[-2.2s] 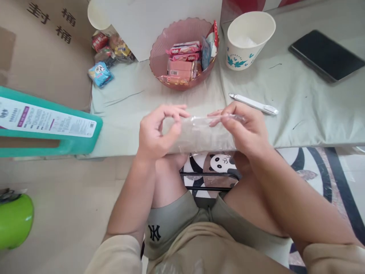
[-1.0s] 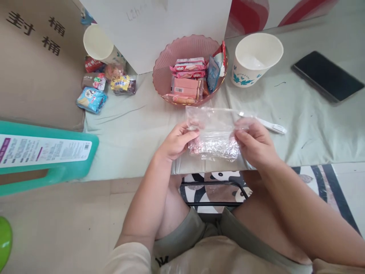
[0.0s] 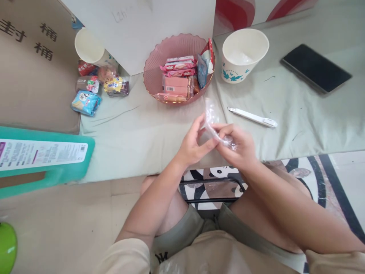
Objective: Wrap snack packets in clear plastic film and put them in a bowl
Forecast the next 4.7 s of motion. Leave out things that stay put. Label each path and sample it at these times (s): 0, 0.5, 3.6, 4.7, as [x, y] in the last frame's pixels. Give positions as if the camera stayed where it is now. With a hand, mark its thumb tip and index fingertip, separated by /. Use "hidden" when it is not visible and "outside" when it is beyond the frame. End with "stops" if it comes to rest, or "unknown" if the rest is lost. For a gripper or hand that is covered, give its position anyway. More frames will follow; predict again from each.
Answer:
clear plastic film: [117, 86] [117, 86] [213, 120] [208, 117]
brown and yellow snack packet pair: [117, 86] [117, 86] [211, 119] [208, 117]
white utility knife: [253, 117] [253, 117] [238, 112] [226, 120]
left hand: [216, 138]/[210, 119] [216, 128]/[211, 117] [215, 127]/[209, 113] [211, 122]/[198, 107]
right hand: [214, 140]/[220, 141] [212, 131]/[217, 124] [240, 96]/[230, 111] [226, 122]/[220, 126]

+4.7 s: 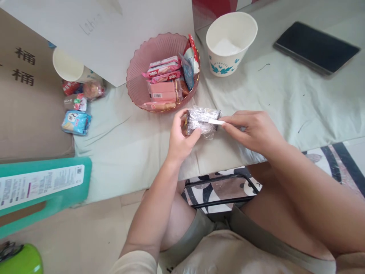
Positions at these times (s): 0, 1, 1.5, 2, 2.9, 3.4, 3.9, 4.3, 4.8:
clear plastic film: [202, 122] [201, 126] [187, 128] [188, 132] [198, 132] [187, 143] [195, 156] [193, 148] [195, 139]
brown and yellow snack packet pair: [202, 120] [200, 125] [208, 128] [205, 132] [196, 131] [190, 137] [194, 139] stops
white utility knife: [221, 123] [263, 106] stops
left hand: [206, 127]/[190, 111] [191, 134]/[193, 133] [162, 126]/[163, 132] [177, 126]/[173, 133] [154, 137]/[155, 133] [138, 152]/[144, 154] [172, 176]/[176, 174] [156, 137]/[149, 129] [157, 139]/[148, 126]
right hand: [222, 125]/[216, 129] [230, 122]/[224, 116] [216, 137]/[206, 121] [219, 131]/[209, 132] [256, 113]/[246, 116] [236, 136]/[227, 133] [228, 153]/[220, 153] [220, 131]/[212, 108] [198, 147]/[186, 130]

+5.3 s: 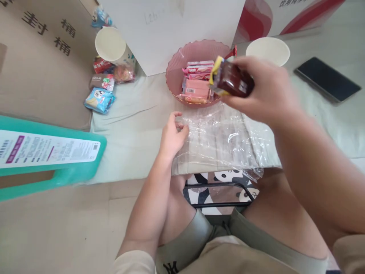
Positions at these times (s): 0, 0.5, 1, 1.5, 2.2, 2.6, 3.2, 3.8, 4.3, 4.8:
clear plastic film: [220, 141] [214, 140] [218, 140] [228, 137] [224, 137] [218, 136] [219, 130] [220, 125] [221, 129] [219, 130]
brown and yellow snack packet pair: [233, 78] [202, 85] stops
left hand: [185, 128]/[182, 116] [184, 130]/[178, 115] [175, 120]/[175, 125] [195, 157]/[197, 162] [180, 140]/[174, 146] [179, 132]/[176, 137] [191, 148]/[189, 133] [184, 126]/[184, 137] [185, 128]/[186, 132] [181, 129]/[180, 131]
right hand: [223, 98]/[220, 74] [240, 170]/[235, 151] [254, 172]/[254, 174] [259, 180]/[260, 162] [264, 166]/[263, 165] [265, 147]/[256, 146] [262, 128]/[259, 133] [265, 133]/[259, 133] [266, 123]/[261, 126] [261, 124]/[262, 118]

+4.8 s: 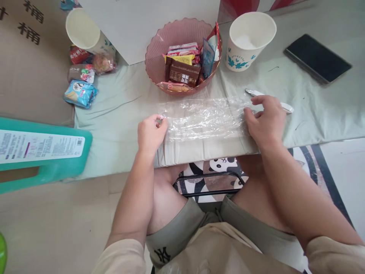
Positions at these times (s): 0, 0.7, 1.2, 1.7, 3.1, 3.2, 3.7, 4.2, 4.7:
clear plastic film: [204, 119] [207, 122] [210, 115] [208, 127] [222, 142] [221, 141] [224, 124] [224, 115] [226, 118]
left hand: [165, 120]/[165, 122] [200, 122]/[203, 107] [192, 125]/[183, 107] [190, 131]/[185, 121] [211, 132]/[224, 134] [208, 130]/[218, 129] [215, 162]/[221, 135] [208, 122]/[208, 129] [212, 130]/[211, 135]
right hand: [246, 110]/[248, 104] [208, 130]/[206, 112] [217, 127]/[217, 111] [222, 129]/[218, 114] [221, 162]/[215, 163] [223, 160]/[214, 160] [247, 135]/[233, 136] [239, 125]/[239, 117] [240, 124]/[243, 105]

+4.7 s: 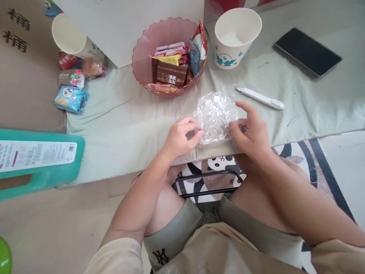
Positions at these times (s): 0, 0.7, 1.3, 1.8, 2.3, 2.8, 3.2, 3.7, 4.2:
clear plastic film: [216, 118] [225, 123] [221, 127] [215, 126] [220, 127] [204, 115] [203, 138] [202, 129] [207, 129]
left hand: [202, 131]/[202, 135] [210, 131]/[208, 128] [201, 126]/[198, 129] [185, 116]/[191, 115] [216, 142]/[219, 123] [203, 133]/[199, 113] [194, 138]/[196, 133] [189, 138]/[198, 138] [188, 132]/[191, 128]
right hand: [230, 124]/[231, 104] [245, 123]/[243, 104] [242, 124]/[240, 108] [239, 128]/[234, 108] [241, 118]/[240, 105] [210, 154]/[202, 135] [214, 154]/[215, 155] [218, 146]/[216, 135] [224, 130]/[223, 114]

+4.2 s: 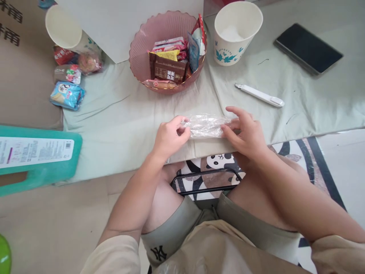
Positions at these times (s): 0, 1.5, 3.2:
clear plastic film: [205, 126] [214, 138] hidden
left hand: [187, 129]/[190, 125] [201, 124]/[202, 125] unknown
right hand: [223, 127]/[221, 111] [217, 125]/[216, 126] [244, 99]/[245, 95]

